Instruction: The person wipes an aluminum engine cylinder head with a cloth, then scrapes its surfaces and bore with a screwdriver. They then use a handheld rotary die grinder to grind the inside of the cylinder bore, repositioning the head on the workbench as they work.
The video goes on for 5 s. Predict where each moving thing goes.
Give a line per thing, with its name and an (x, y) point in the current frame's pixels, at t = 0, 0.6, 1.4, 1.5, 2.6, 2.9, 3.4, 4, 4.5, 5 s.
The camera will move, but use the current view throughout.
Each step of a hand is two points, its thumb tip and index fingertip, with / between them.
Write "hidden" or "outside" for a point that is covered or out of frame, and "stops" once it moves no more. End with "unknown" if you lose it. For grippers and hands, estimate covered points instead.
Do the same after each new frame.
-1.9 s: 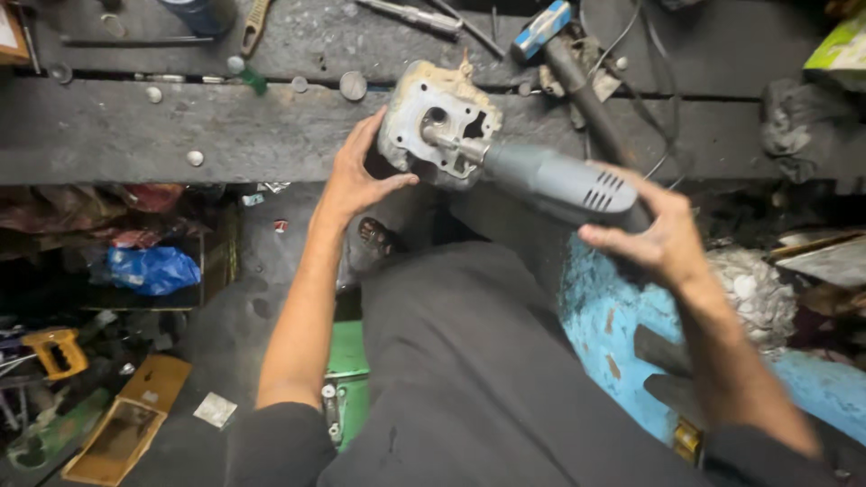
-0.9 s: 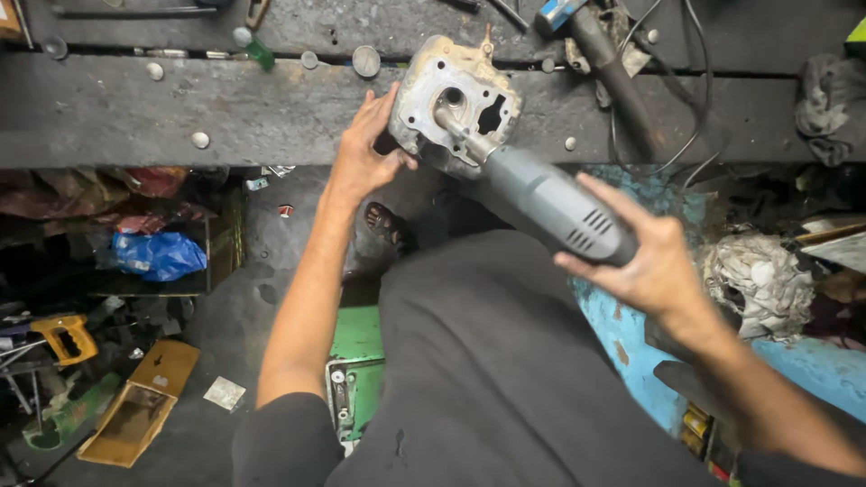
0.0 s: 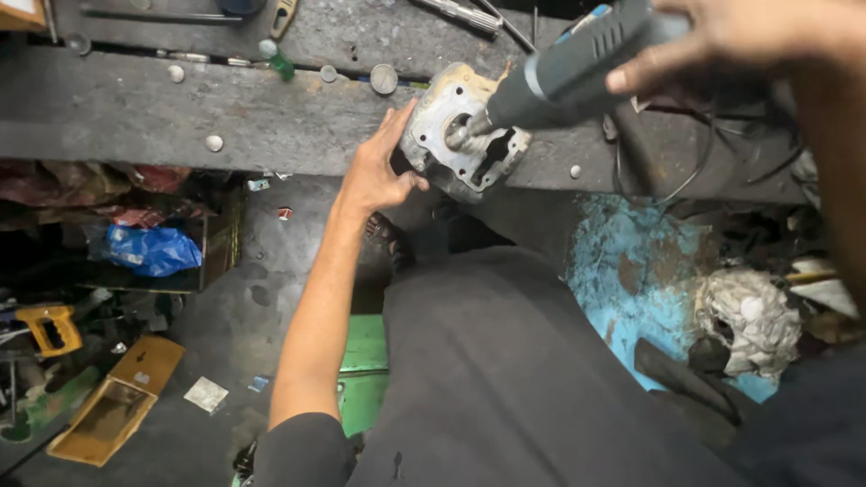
aluminum engine cylinder head: (464, 133) (477, 134) (490, 121) (490, 121) (484, 127) (485, 126) (498, 112) (477, 130) (476, 125) (482, 117)
gray corded rotary grinder (drill): (575, 70) (432, 143) (617, 259) (589, 249) (519, 53) (529, 59) (598, 196) (603, 230) (600, 182) (560, 252)
left hand: (425, 184)/(417, 94) (425, 182)/(420, 135) (487, 208)/(434, 165) (457, 186)/(417, 144) (440, 162)/(447, 66) (446, 163)/(449, 70) (452, 168)/(449, 72) (462, 210)/(418, 106) (461, 206)/(447, 81) (466, 198)/(441, 79)
right hand: (629, 104)/(626, 75) (486, 188)/(497, 142) (627, 312)/(656, 253) (595, 303)/(630, 247) (537, 137)/(528, 74) (561, 126)/(568, 76) (613, 250)/(632, 183) (619, 286)/(642, 220) (615, 235)/(632, 163) (563, 305)/(604, 252)

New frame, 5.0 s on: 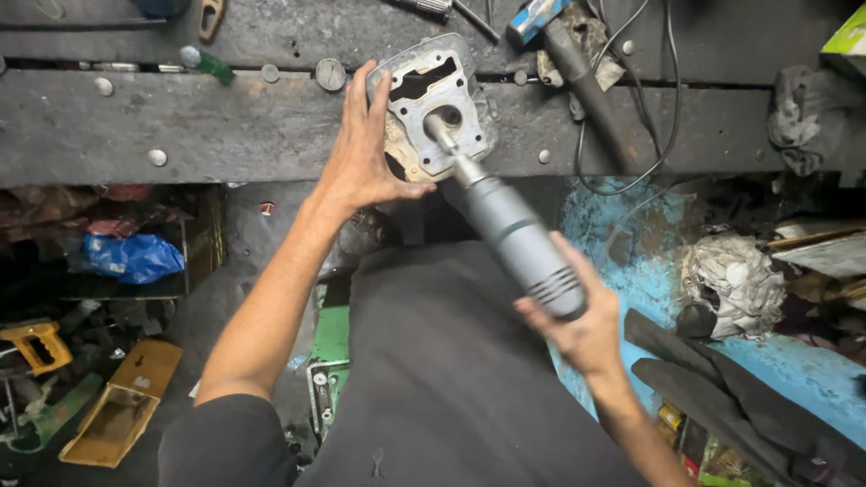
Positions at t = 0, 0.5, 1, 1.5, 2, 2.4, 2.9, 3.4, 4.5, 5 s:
aluminum engine cylinder head: (433, 108) (434, 112) (432, 107) (434, 106) (439, 117) (430, 132) (421, 136) (417, 123) (429, 138) (421, 135)
gray corded rotary grinder (drill): (521, 243) (574, 217) (582, 80) (522, 238) (594, 232) (571, 216) (529, 108) (511, 251) (445, 102) (347, 241)
left hand: (427, 191)/(384, 72) (445, 197)/(385, 94) (445, 193)/(385, 91) (446, 192)/(380, 93) (410, 101)/(444, 39) (395, 123)/(402, 77) (397, 91)/(397, 74) (378, 82)/(383, 65) (354, 83)/(349, 74) (359, 78)/(338, 64)
right hand: (525, 298)/(565, 241) (592, 267)/(609, 218) (614, 103)/(625, 85) (523, 301)/(567, 214) (606, 290)/(634, 236) (590, 276)/(608, 197) (546, 154)/(557, 80) (542, 322)/(545, 210) (478, 181)/(479, 123) (416, 245)/(422, 181)

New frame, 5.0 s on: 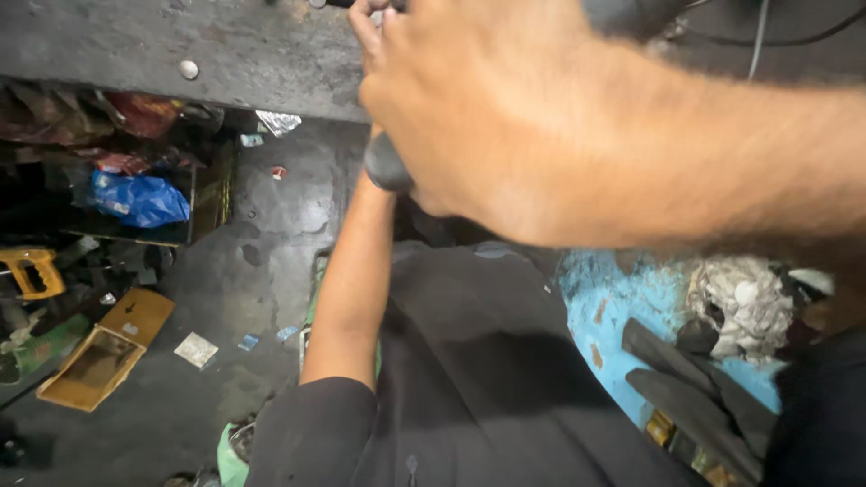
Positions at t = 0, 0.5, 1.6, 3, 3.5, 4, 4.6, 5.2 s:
aluminum engine cylinder head: (462, 82) (451, 70) (511, 50) (517, 55) (517, 46) (528, 35) (522, 37) (538, 38)
gray corded rotary grinder (drill): (390, 160) (689, 156) (580, 181) (757, 194) (664, 168) (609, 181) (611, 183) (612, 205)
left hand: (414, 9)/outside (365, 59)/(349, 53) outside (511, 92)/(454, 38) (495, 55)/outside outside outside/(493, 2) outside/(502, 19)
right hand: (462, 174)/(479, 103) (716, 207)/(734, 131) (572, 239)/(631, 164) (792, 253)/(781, 191) (680, 225)/(684, 173) (614, 235)/(633, 169) (606, 237)/(626, 180) (605, 264)/(646, 191)

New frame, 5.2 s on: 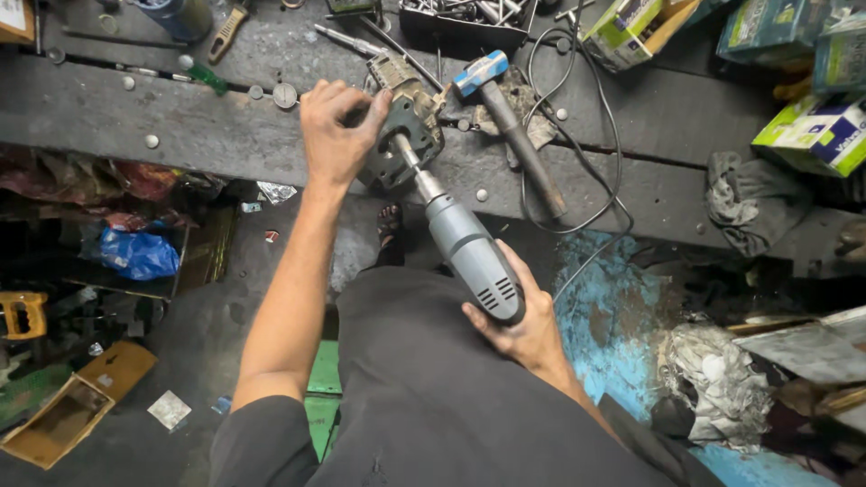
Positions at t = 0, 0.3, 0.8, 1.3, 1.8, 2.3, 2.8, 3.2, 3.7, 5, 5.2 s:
gray corded rotary grinder (drill): (472, 254) (483, 256) (480, 264) (525, 265) (479, 271) (483, 267) (473, 273) (488, 261) (488, 252) (474, 246) (479, 247)
left hand: (390, 98)/(370, 111) (397, 107)/(380, 119) (399, 108)/(387, 115) (395, 96)/(381, 97) (416, 120)/(395, 116) (417, 130)/(390, 127) (417, 116)/(392, 115) (409, 105)/(389, 110) (398, 91)/(376, 103) (400, 194)/(388, 173) (474, 282)/(483, 210)
right hand: (468, 307)/(502, 243) (476, 308)/(509, 242) (468, 317)/(510, 245) (519, 312)/(549, 256) (475, 325)/(507, 257) (483, 323)/(507, 252) (467, 326)/(505, 252) (483, 311)/(511, 243) (483, 304)/(507, 241) (477, 302)/(503, 231) (479, 299)/(504, 227)

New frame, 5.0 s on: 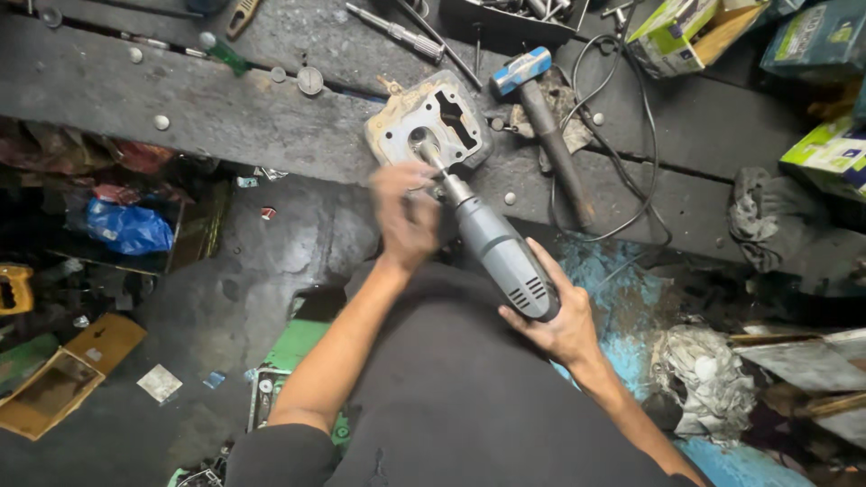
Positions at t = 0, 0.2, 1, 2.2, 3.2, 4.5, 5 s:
gray corded rotary grinder (drill): (503, 256) (514, 261) (515, 256) (516, 242) (529, 227) (544, 226) (537, 239)
left hand: (435, 202)/(424, 178) (510, 298)/(526, 227) (519, 300)/(522, 228) (526, 283)/(523, 208) (542, 261)/(528, 182) (559, 249)/(540, 178) (552, 270)/(535, 193)
right hand: (503, 312)/(534, 242) (507, 310)/(538, 239) (511, 310)/(542, 237) (518, 300)/(541, 219) (538, 288)/(552, 205) (556, 291)/(566, 207) (554, 307)/(563, 222)

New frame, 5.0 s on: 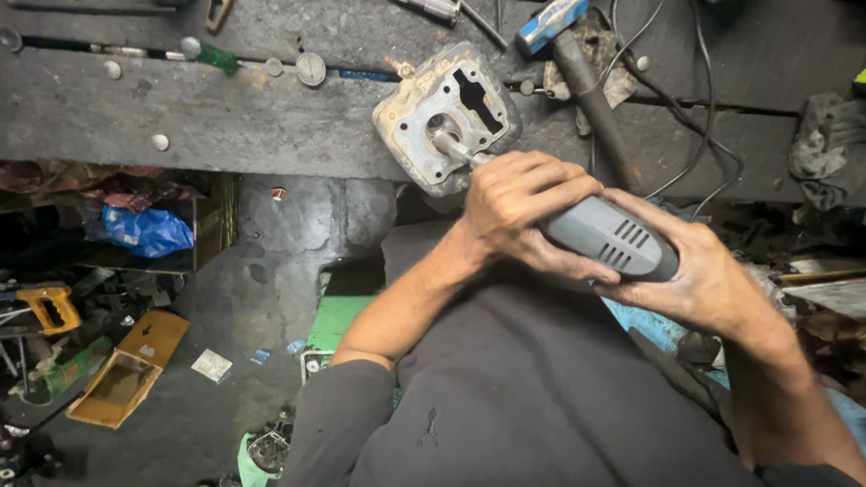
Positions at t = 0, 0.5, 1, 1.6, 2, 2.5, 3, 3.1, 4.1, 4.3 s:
gray corded rotary grinder (drill): (589, 227) (579, 229) (596, 243) (667, 262) (632, 243) (581, 241) (541, 257) (541, 256) (535, 243) (573, 246)
left hand: (614, 267)/(590, 185) (606, 268)/(582, 184) (621, 288)/(606, 206) (461, 80)/(453, 43) (429, 145)/(380, 135) (572, 306)/(610, 208) (523, 301)/(555, 202) (525, 294)/(558, 202) (497, 293)/(549, 180) (525, 305)/(588, 191)
right hand: (610, 295)/(612, 199) (607, 298)/(603, 196) (618, 310)/(620, 213) (678, 331)/(672, 289) (648, 304)/(637, 272) (577, 289)/(612, 211) (548, 334)/(597, 235) (546, 336)/(597, 238) (538, 333)/(598, 221) (562, 333)/(636, 231)

